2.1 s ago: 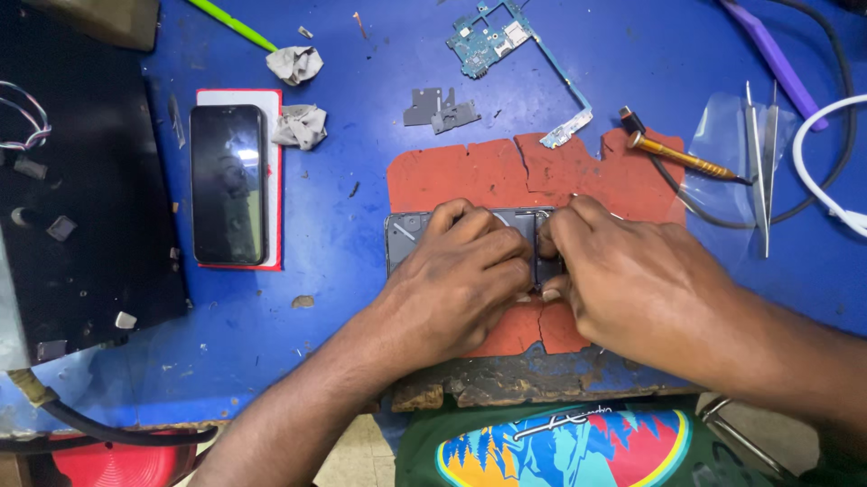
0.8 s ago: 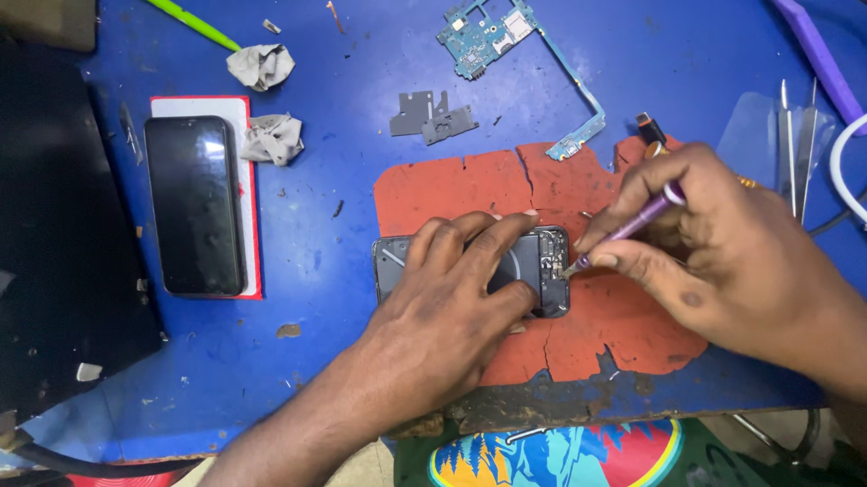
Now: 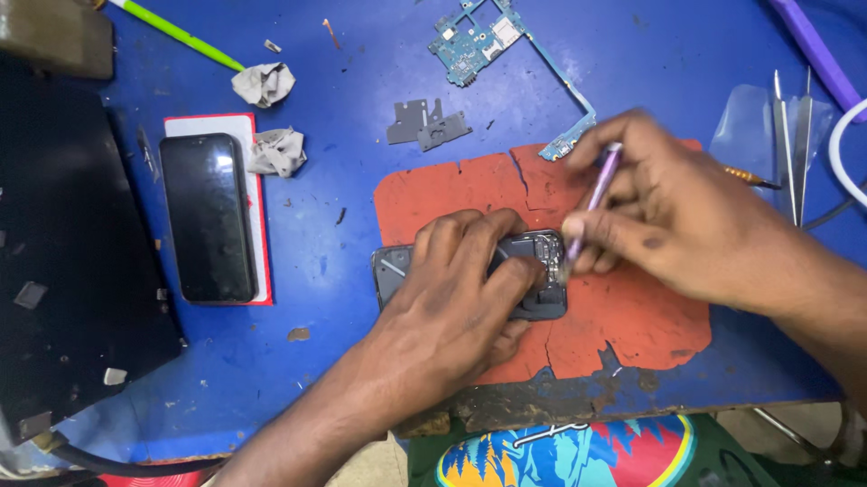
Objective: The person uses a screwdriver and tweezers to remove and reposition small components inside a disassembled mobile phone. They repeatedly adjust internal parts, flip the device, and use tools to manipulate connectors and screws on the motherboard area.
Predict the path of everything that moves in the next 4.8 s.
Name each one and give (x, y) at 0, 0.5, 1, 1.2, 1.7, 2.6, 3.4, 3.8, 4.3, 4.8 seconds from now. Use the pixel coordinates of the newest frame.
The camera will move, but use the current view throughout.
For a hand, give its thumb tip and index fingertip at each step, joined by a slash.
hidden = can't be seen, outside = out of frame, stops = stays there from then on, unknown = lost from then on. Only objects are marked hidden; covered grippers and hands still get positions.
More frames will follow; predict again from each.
purple precision screwdriver: (592, 203) (604, 234) (602, 244) (598, 234) (585, 213) (604, 241) (581, 219) (597, 243) (584, 222) (579, 206)
left hand: (514, 334)/(528, 270) (510, 332)/(524, 267) (508, 331)/(525, 264) (510, 332)/(537, 266) (514, 324)/(532, 290) (509, 327)/(524, 283) (509, 318)/(538, 273) (507, 325)/(528, 270) (514, 326)/(542, 278) (512, 326)/(539, 279)
right hand: (573, 223)/(567, 167) (579, 261)/(609, 198) (575, 268)/(611, 203) (568, 266)/(594, 193) (564, 239)/(577, 169) (576, 273)/(606, 202) (565, 241)/(572, 185) (573, 275)/(598, 220) (567, 249)/(588, 186) (559, 231)/(570, 179)

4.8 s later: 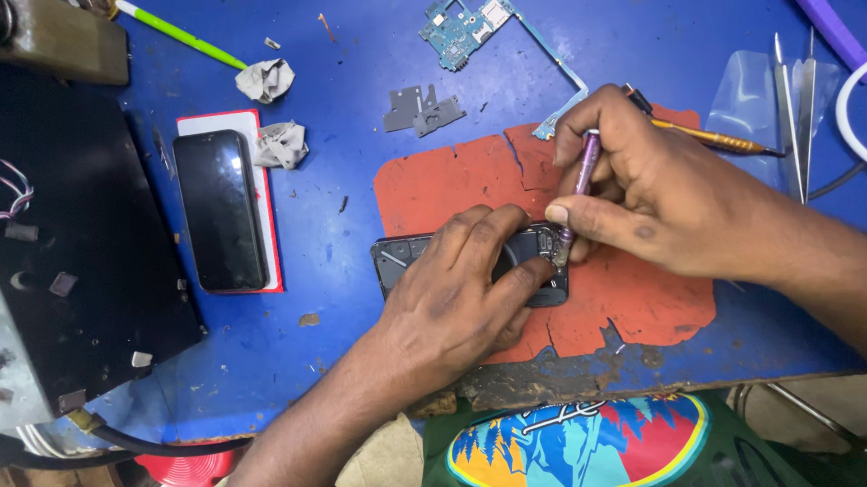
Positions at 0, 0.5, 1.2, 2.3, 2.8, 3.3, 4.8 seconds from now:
disassembled grey smartphone: (470, 268) (473, 265) (462, 274) (478, 265) hidden hidden (489, 216)
purple precision screwdriver: (580, 187) (654, 150) (694, 116) hidden hidden hidden (652, 129)
left hand: (518, 310)/(542, 262) (515, 315)/(533, 261) (496, 322)/(527, 310) (509, 322)/(531, 293) unknown
right hand: (560, 213)/(570, 160) (623, 163)/(655, 90) (658, 133)/(709, 68) (534, 307)/(503, 300) (349, 361)/(329, 372) (449, 311)/(419, 316) (655, 173)/(623, 145)

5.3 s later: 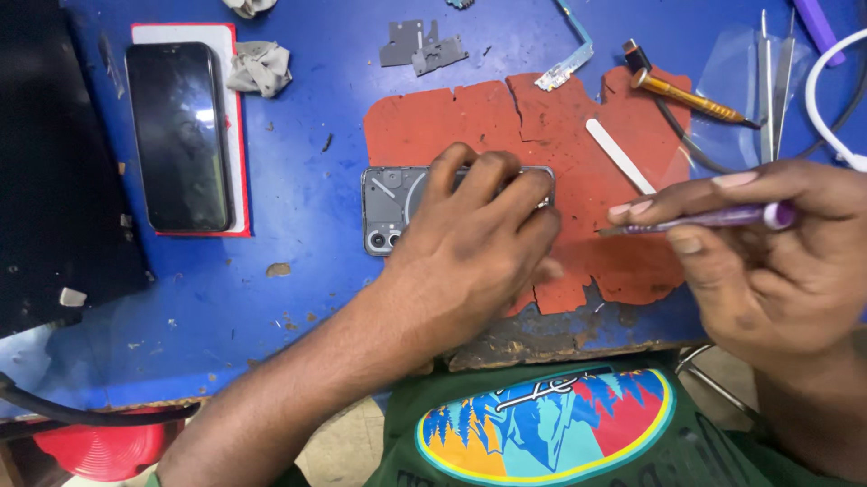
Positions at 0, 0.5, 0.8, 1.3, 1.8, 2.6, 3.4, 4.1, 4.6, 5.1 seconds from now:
purple precision screwdriver: (698, 221) (638, 249) (595, 262) (584, 292) (584, 306) (582, 288) (587, 286) (592, 273) (590, 271) (618, 264)
left hand: (548, 275)/(539, 226) (532, 268)/(543, 212) (527, 273)/(536, 219) (527, 276)/(534, 219) (530, 272)/(534, 219) (528, 274)/(536, 214) (525, 275)/(545, 213) (499, 235)/(537, 216) (487, 220)/(506, 209) (508, 243)/(523, 217)
right hand: (688, 222)/(733, 181) (622, 260)/(656, 215) (587, 272)/(611, 241) (558, 316)/(561, 297) (548, 337)/(548, 325) (562, 308)/(543, 306) (573, 306)/(552, 310) (581, 285)/(574, 286) (585, 275)/(591, 273) (652, 259)/(655, 253)

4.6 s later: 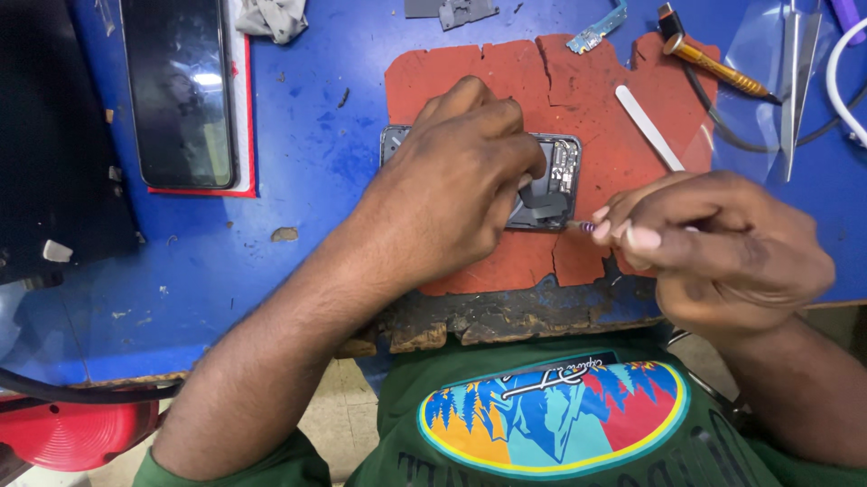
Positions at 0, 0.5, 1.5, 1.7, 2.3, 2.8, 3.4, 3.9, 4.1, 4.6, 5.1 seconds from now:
purple precision screwdriver: (623, 230) (652, 223) (639, 184) (637, 178) (606, 191) (702, 179) (714, 199) (724, 216) (729, 222) (657, 167) hidden
small black and silver phone module: hidden hidden (564, 199) (564, 199) (565, 205) (605, 198) (632, 188) stops
left hand: (511, 181)/(530, 170) (532, 205)/(549, 177) (510, 61)/(513, 32) (546, 199)/(564, 141) (507, 216)/(515, 210) (497, 208)/(511, 207) (499, 219)/(515, 213) (507, 214)/(528, 205) (505, 213)/(521, 206) (506, 219)/(526, 199) (522, 182)/(552, 150)
right hand: (614, 237)/(630, 228) (683, 222)/(700, 205) (611, 179)/(603, 159) (607, 188)/(601, 158) (567, 229)/(577, 184) (624, 201)/(630, 184) (667, 210)/(645, 188) (676, 222)/(647, 194) (688, 206)/(663, 173) (604, 175)/(609, 152) (594, 226)/(579, 195)

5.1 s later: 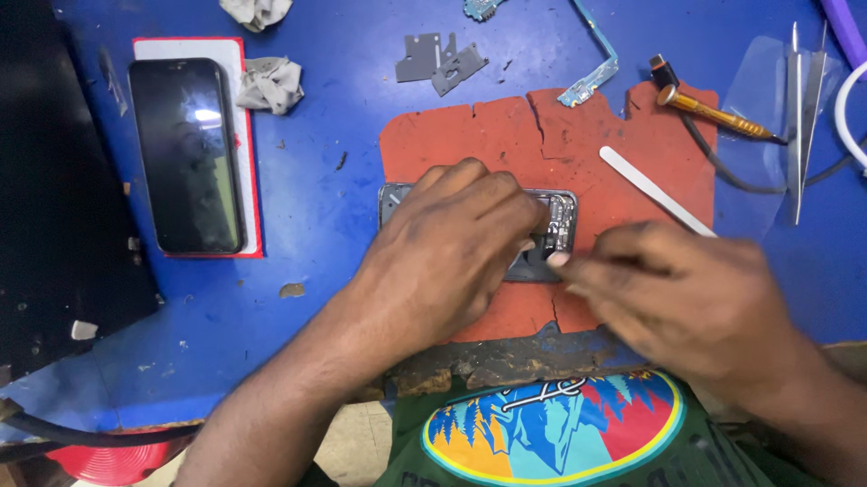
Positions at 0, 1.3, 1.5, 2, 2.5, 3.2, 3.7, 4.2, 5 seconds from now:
black USB charging cable: (725, 176) (725, 176) (725, 176) (725, 176) (711, 96) (630, 220) (633, 215) (675, 182) (633, 217)
gold precision screwdriver: (718, 115) (718, 115) (718, 115) (730, 21) (799, 43) stops
left hand: (511, 247)/(539, 219) (527, 255)/(557, 210) (528, 265)/(557, 216) (520, 306)/(557, 207) (516, 294)/(555, 210) (522, 278)/(556, 207) (527, 276)/(555, 199) (527, 292)/(558, 175) (542, 280)/(580, 189)
right hand: (586, 287)/(569, 260) (662, 211)/(674, 189) (670, 157)/(691, 139) (704, 98)/(710, 78) (670, 93)/(691, 78) (648, 236)/(625, 196) (664, 237)/(622, 201) (662, 197)/(656, 158) (623, 226)/(616, 210)

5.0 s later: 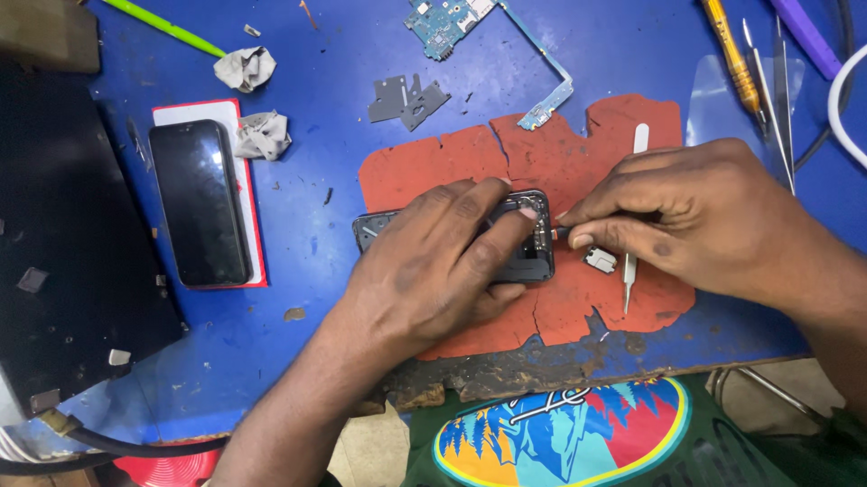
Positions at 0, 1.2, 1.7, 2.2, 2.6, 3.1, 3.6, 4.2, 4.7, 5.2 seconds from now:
disassembled grey smartphone: (454, 243) (456, 241) (448, 246) (445, 283) (467, 170) (478, 186) (471, 188) (487, 156) (486, 185) (518, 184)
black USB charging cable: (569, 233) outside stops
left hand: (511, 293)/(522, 209) (516, 288)/(519, 206) (519, 293)/(510, 196) (375, 337)/(434, 176) (362, 174)/(394, 168) (371, 165)/(398, 175) (365, 158)/(395, 180) (413, 190)/(401, 132) (437, 196)/(434, 142) (383, 182)/(421, 150)
right hand: (584, 236)/(577, 221) (602, 271)/(620, 244) (605, 213)/(568, 188) (558, 240)/(522, 211) (547, 190)/(544, 141) (546, 214)/(518, 147) (540, 225)/(507, 150) (560, 228)/(544, 166) (576, 219)/(498, 168) (620, 178)/(520, 179)

